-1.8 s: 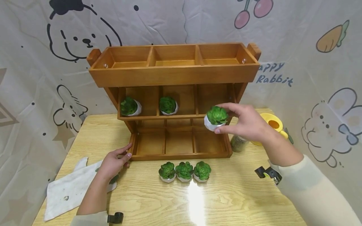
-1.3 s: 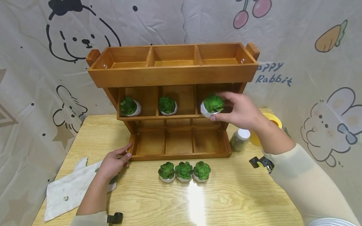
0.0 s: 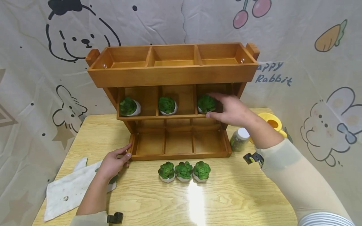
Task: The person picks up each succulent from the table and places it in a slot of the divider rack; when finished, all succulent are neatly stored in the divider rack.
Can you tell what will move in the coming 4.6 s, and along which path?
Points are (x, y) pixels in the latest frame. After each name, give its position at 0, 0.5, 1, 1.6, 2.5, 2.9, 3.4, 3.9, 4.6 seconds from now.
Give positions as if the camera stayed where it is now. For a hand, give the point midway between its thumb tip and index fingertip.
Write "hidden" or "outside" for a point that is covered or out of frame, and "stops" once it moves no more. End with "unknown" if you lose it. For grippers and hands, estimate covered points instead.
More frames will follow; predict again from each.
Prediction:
right hand: (206, 105) (208, 104) (212, 106) (218, 112) (220, 128) (216, 138) (212, 145) (209, 151) (204, 160)

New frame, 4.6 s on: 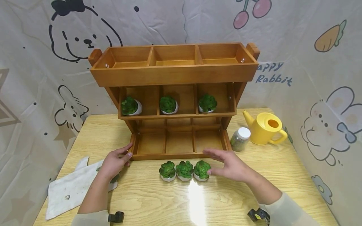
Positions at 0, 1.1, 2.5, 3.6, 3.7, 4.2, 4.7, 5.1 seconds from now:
green succulent in white pot: (202, 171) (202, 171) (204, 170) (205, 157) (205, 156) (205, 150) (204, 144) (204, 142)
right hand: (204, 159) (200, 168) (201, 168) (203, 154) (203, 153) (202, 148) (201, 142) (201, 140)

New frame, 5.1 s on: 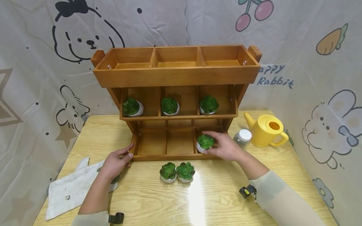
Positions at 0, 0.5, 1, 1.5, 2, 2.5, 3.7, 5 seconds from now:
right hand: (202, 142) (202, 142) (201, 144) (203, 144) (204, 142) (204, 142) (193, 155) (185, 169)

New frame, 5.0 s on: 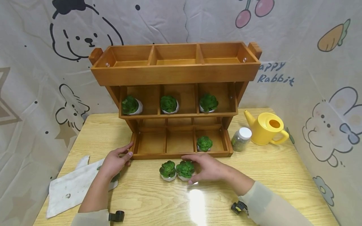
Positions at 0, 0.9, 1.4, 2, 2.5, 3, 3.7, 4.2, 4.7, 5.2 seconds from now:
green succulent in white pot: (185, 170) (185, 171) (185, 169) (185, 164) (183, 159) (180, 155) (175, 148) (172, 145) stops
right hand: (184, 168) (183, 169) (184, 166) (184, 161) (181, 157) (178, 153) (175, 146) (171, 142) stops

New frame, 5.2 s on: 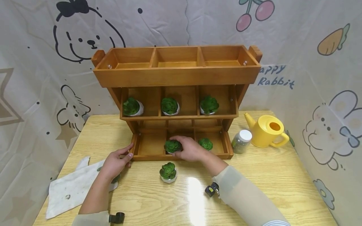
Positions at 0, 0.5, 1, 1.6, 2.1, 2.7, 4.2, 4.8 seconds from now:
right hand: (171, 145) (171, 145) (174, 144) (177, 146) (177, 151) (174, 159) (167, 172) (162, 170)

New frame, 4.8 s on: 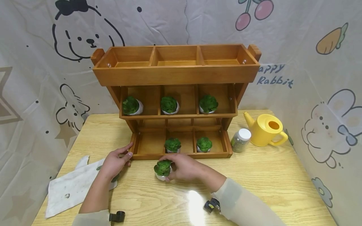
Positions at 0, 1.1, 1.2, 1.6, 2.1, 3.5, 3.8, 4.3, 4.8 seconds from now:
green succulent in white pot: (163, 170) (149, 155) (148, 154) (144, 148) stops
right hand: (162, 169) (148, 154) (147, 152) (144, 147) (141, 143) (141, 144) (142, 143) (145, 145) (152, 149)

